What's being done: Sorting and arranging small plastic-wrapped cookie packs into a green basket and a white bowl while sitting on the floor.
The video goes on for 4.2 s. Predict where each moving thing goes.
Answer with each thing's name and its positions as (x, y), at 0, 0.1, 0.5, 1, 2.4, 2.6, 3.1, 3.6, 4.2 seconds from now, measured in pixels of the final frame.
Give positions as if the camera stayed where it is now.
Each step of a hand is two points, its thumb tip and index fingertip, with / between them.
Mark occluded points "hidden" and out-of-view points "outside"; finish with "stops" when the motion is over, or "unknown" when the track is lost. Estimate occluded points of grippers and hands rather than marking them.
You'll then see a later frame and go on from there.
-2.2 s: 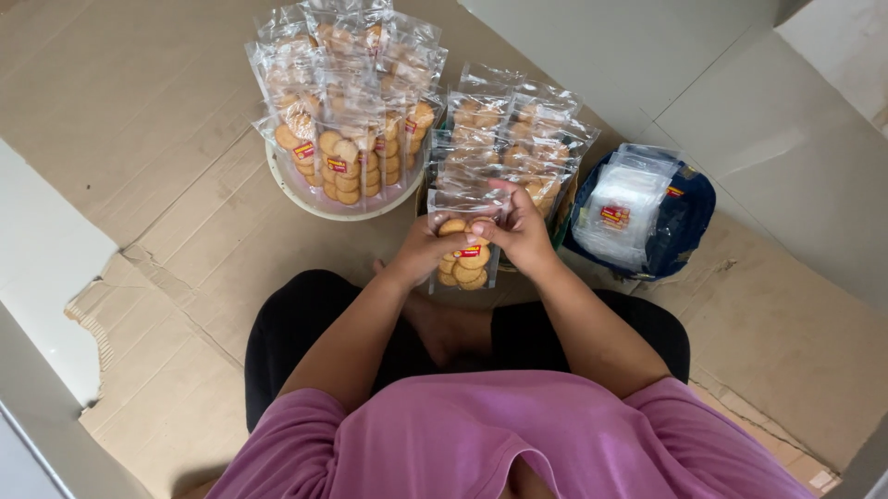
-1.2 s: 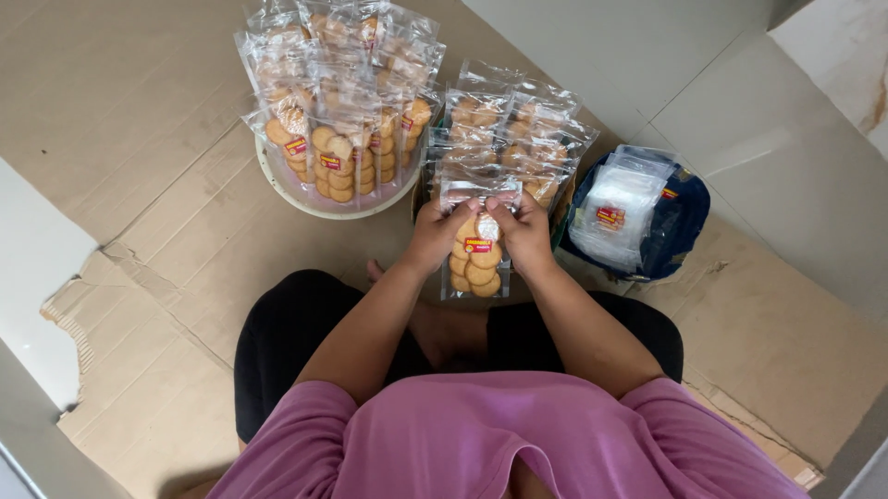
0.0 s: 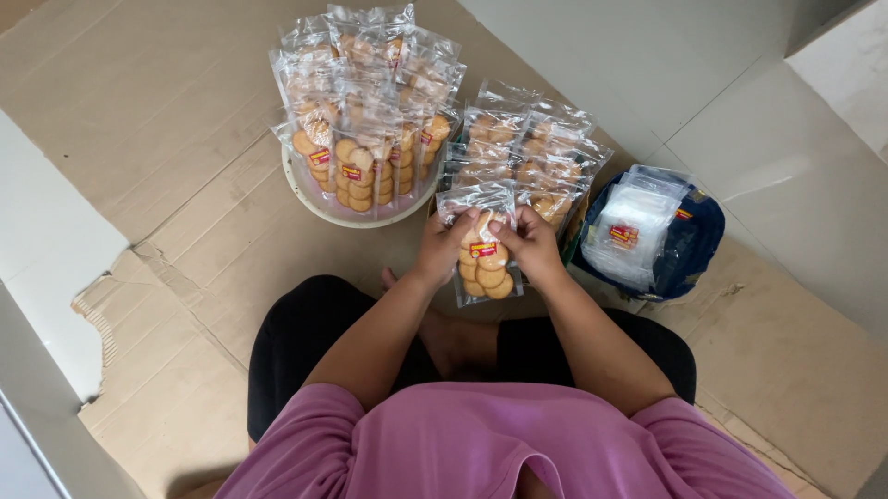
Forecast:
left hand: (479, 210)/(477, 212) (490, 219)/(488, 222) (496, 224)/(490, 232) (494, 226)/(495, 224) (484, 214)/(480, 211) (476, 210)/(472, 211) (494, 227)/(491, 220) (477, 212)/(480, 208) (489, 228)/(487, 220)
right hand: (490, 223)/(499, 225) (493, 217)/(501, 218) (496, 223)/(503, 220) (494, 225)/(502, 224) (511, 211)/(517, 218) (516, 205)/(517, 216) (491, 221)/(507, 223) (524, 199)/(513, 215) (500, 216)/(504, 221)

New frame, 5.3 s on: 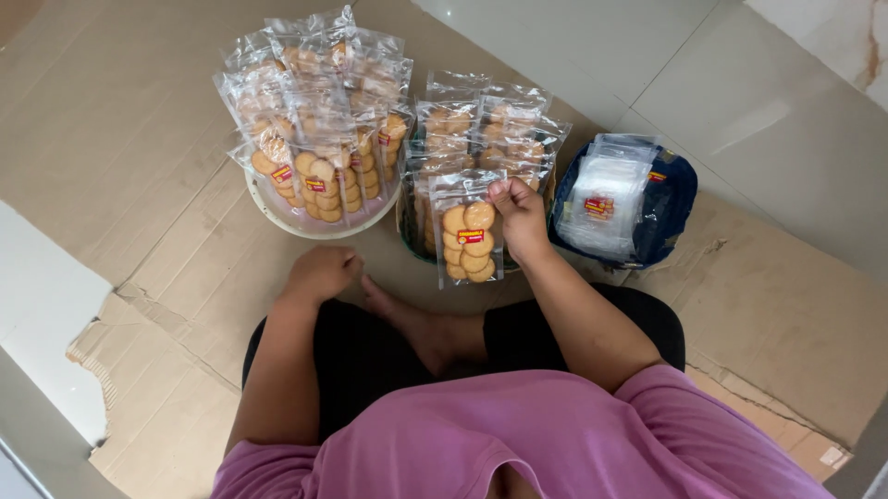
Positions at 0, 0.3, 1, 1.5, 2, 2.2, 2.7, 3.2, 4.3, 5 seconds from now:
clear pack of round cookies with red label: (469, 231) (471, 226) (473, 222) (477, 221) (486, 218) (485, 222) (439, 248) (445, 245) (502, 220) (501, 225)
left hand: (357, 260)/(347, 272) (346, 288)/(334, 283) (342, 282)/(324, 282) (346, 279)/(331, 278) (358, 274)/(341, 274) (398, 232)/(391, 221) (446, 221)/(440, 212) (441, 223)/(435, 215) (360, 196)/(363, 192) (316, 201)/(283, 177)
right hand: (493, 181)/(489, 196) (502, 175)/(498, 189) (505, 172)/(501, 185) (503, 171)/(500, 186) (504, 166)/(501, 182) (500, 172)/(498, 187) (456, 200)/(460, 213) (457, 216)/(469, 217) (527, 178)/(525, 177) (540, 184)/(553, 165)

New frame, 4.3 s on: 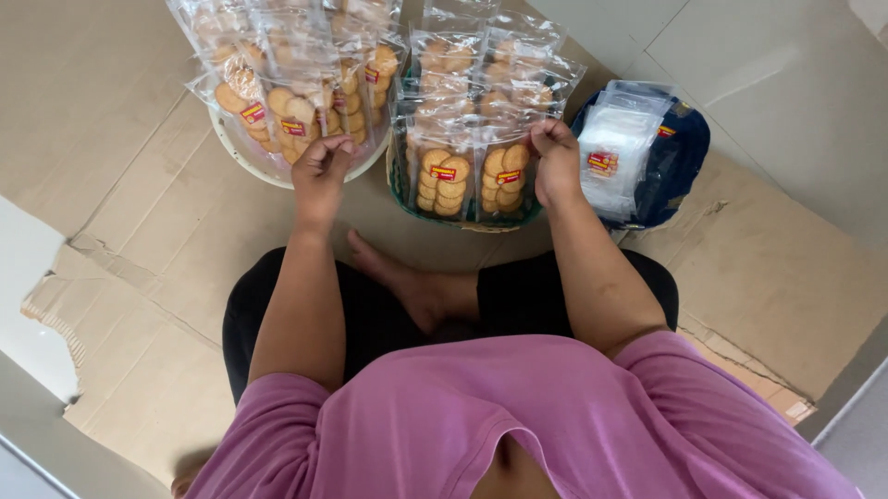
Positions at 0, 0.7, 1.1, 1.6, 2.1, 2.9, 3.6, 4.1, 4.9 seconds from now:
clear pack of round cookies with red label: (294, 119) (294, 119) (308, 122) (327, 124) (417, 144) (427, 198) (429, 217) (434, 216) (435, 222)
left hand: (349, 144)/(352, 139) (299, 149)/(261, 121) (315, 152)/(266, 124) (322, 155)/(311, 152) (411, 185)/(400, 171) (425, 187)/(417, 158) (428, 188)/(428, 181) (433, 187)/(430, 181) (421, 179)/(424, 179)
right hand: (532, 128)/(529, 126) (545, 135)/(561, 114) (549, 129)/(557, 122) (539, 128)/(548, 122) (467, 161)/(469, 142) (433, 201)/(442, 170) (434, 187)/(440, 184) (432, 183)/(439, 174) (450, 176)/(449, 182)

